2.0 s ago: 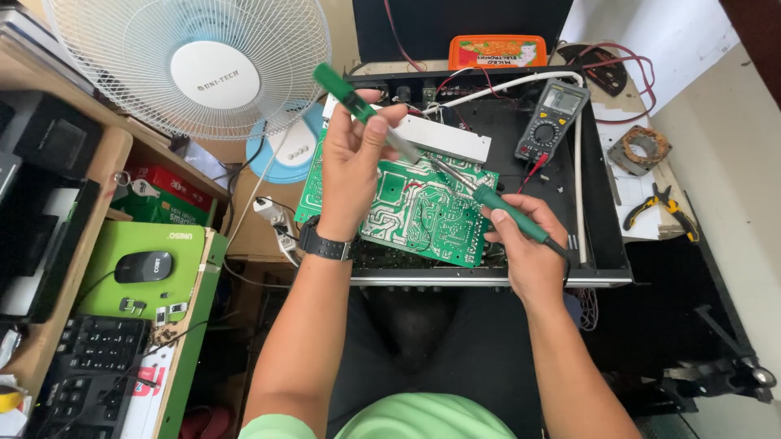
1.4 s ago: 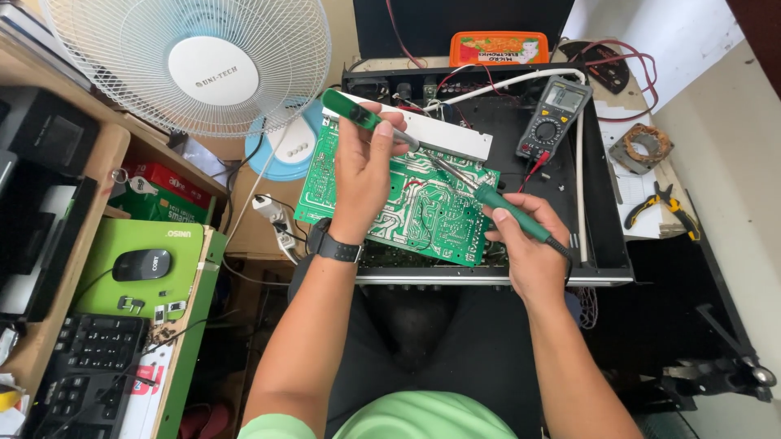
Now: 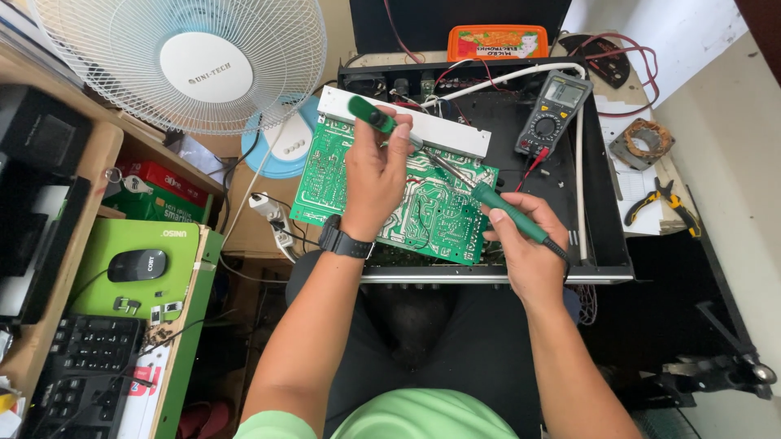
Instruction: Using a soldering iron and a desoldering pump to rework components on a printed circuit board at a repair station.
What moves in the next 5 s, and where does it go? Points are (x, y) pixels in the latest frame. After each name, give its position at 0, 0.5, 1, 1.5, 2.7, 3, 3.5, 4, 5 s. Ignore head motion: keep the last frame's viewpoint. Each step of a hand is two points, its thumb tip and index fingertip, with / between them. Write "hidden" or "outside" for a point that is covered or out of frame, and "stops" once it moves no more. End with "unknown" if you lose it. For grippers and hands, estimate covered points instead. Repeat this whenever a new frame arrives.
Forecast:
green and silver desoldering pump: (384, 123) (389, 124) (364, 118) (373, 122) (388, 128) (390, 129) (387, 126) (389, 123) (354, 132)
green-handled soldering iron: (488, 196) (486, 196) (486, 197) (463, 212) (462, 217) (459, 216) (458, 217) (483, 225) (460, 215)
left hand: (401, 128)/(394, 114) (404, 129)/(402, 117) (376, 119)/(373, 104) (390, 122)/(383, 108) (399, 130)/(392, 116) (403, 132)/(397, 119) (400, 128)/(393, 120) (403, 125)/(404, 120) (313, 109)/(357, 104)
right hand: (495, 212)/(502, 196) (495, 214)/(502, 198) (492, 215)/(501, 202) (460, 237)/(475, 219) (454, 239)/(467, 222) (451, 241)/(468, 225) (450, 243)/(467, 228) (484, 248)/(497, 235) (455, 239)/(472, 221)

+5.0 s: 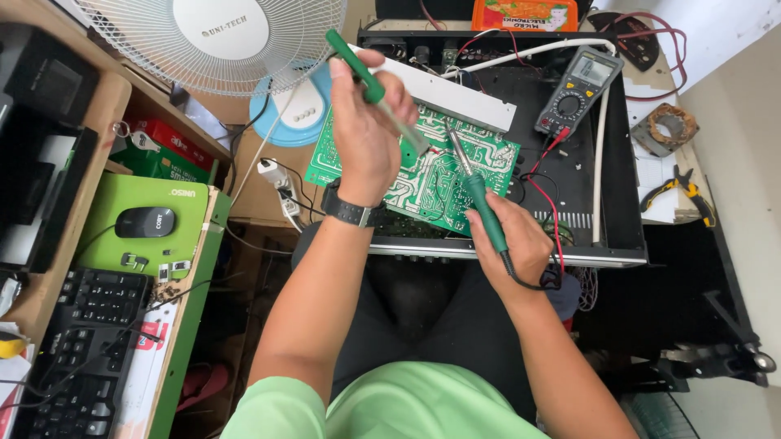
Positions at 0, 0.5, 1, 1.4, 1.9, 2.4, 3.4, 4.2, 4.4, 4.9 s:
green and silver desoldering pump: (377, 94) (405, 73) (390, 79) (390, 83) (399, 88) (414, 90) (363, 102) (376, 98) stops
left hand: (336, 65)/(382, 64) (422, 76)/(410, 51) (398, 78)/(390, 55) (399, 85)/(392, 64) (407, 89)/(401, 71) (428, 95)/(420, 79) (355, 85)/(368, 80) (370, 81)/(382, 77) stops

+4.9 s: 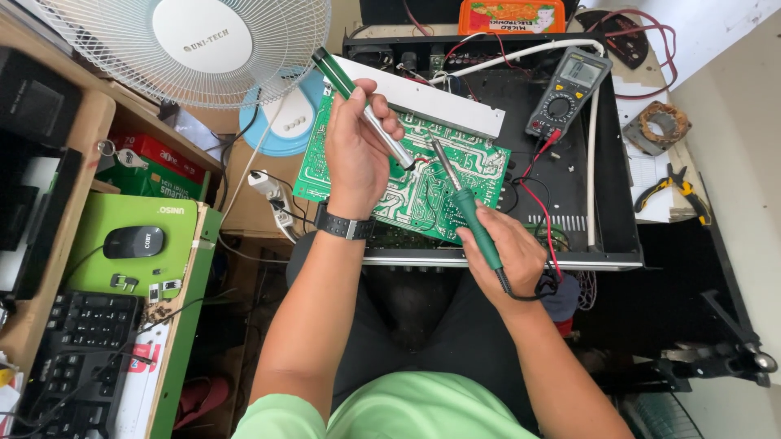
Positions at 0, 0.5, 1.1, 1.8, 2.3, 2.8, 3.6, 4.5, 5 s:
green and silver desoldering pump: (362, 109) (362, 127) (329, 179) (355, 202) (344, 197) (393, 204) (387, 210) (407, 294) (359, 213)
green-handled soldering iron: (465, 202) (506, 204) (498, 201) (501, 199) (501, 198) (505, 199) (502, 196) stops
left hand: (360, 92)/(370, 88) (316, 95)/(377, 124) (271, 136)/(340, 194) (336, 162)/(383, 167) (329, 173)/(355, 171) (403, 210)/(402, 205) (401, 218)/(405, 215) (428, 310)/(425, 287) (388, 224)/(386, 182)
right hand: (459, 230)/(479, 213) (528, 218)/(525, 209) (518, 209)/(520, 199) (522, 207)/(520, 199) (522, 205)/(519, 197) (526, 210)/(524, 201) (524, 204)/(520, 196) stops

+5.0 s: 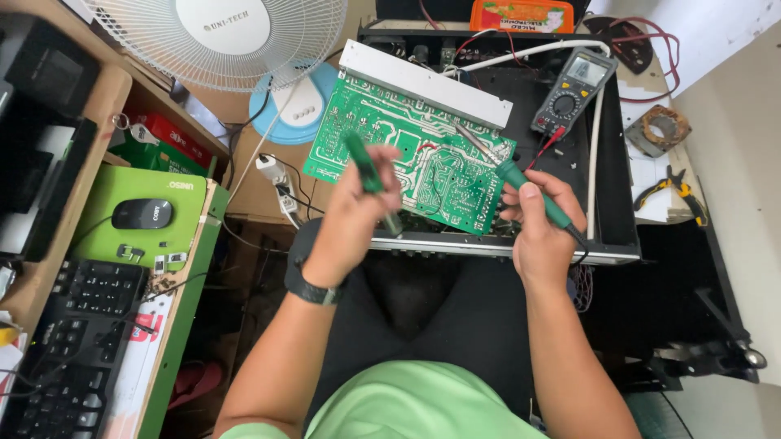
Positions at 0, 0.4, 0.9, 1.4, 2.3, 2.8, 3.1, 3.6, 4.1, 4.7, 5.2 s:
green and silver desoldering pump: (372, 184) (371, 93) (358, 92) (361, 97) (362, 99) (366, 100) (365, 100) (369, 101) (370, 100) (359, 100) (362, 100)
green-handled soldering iron: (512, 176) (513, 175) (495, 166) (491, 164) (502, 159) stops
left hand: (399, 196)/(400, 156) (393, 105)/(384, 78) (372, 89)/(363, 79) (375, 94)/(368, 83) (378, 97)/(369, 86) (382, 96)/(373, 87) (381, 98)/(372, 87) (384, 99)/(376, 89) (386, 98)/(377, 88) (374, 95)/(367, 85) (376, 96)/(367, 86)
right hand: (529, 184)/(527, 175) (525, 187)/(526, 173) (505, 181)/(507, 167) (500, 178)/(504, 162) (514, 169)/(517, 155) (515, 168)/(517, 156) (517, 168)/(518, 156) (528, 165)/(521, 156) (524, 163)/(517, 157) stops

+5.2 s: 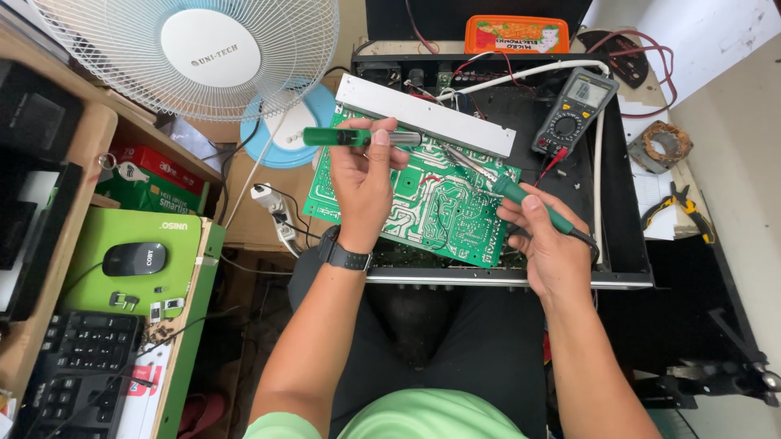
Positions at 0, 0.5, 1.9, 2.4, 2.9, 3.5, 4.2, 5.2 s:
green and silver desoldering pump: (364, 138) (366, 138) (361, 123) (371, 128) stops
left hand: (378, 134)/(368, 123) (381, 134)/(371, 123) (370, 125)/(376, 110) (378, 128)/(379, 113) (382, 127)/(382, 114) stops

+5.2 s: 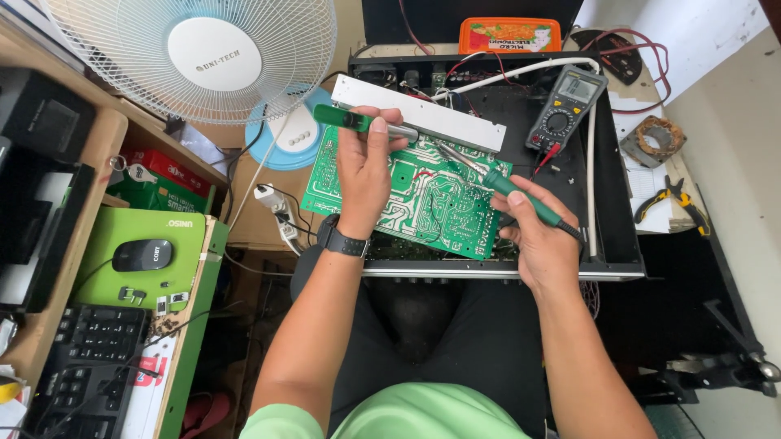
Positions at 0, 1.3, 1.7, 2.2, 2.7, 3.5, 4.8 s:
green and silver desoldering pump: (367, 123) (370, 123) (370, 123) (371, 124) (374, 122) (377, 122) (338, 124)
left hand: (376, 122)/(377, 111) (377, 121)/(378, 110) (379, 122)/(379, 110) (380, 122)/(380, 111) (381, 122)/(383, 110) (383, 121)/(384, 109) (288, 95)/(346, 122)

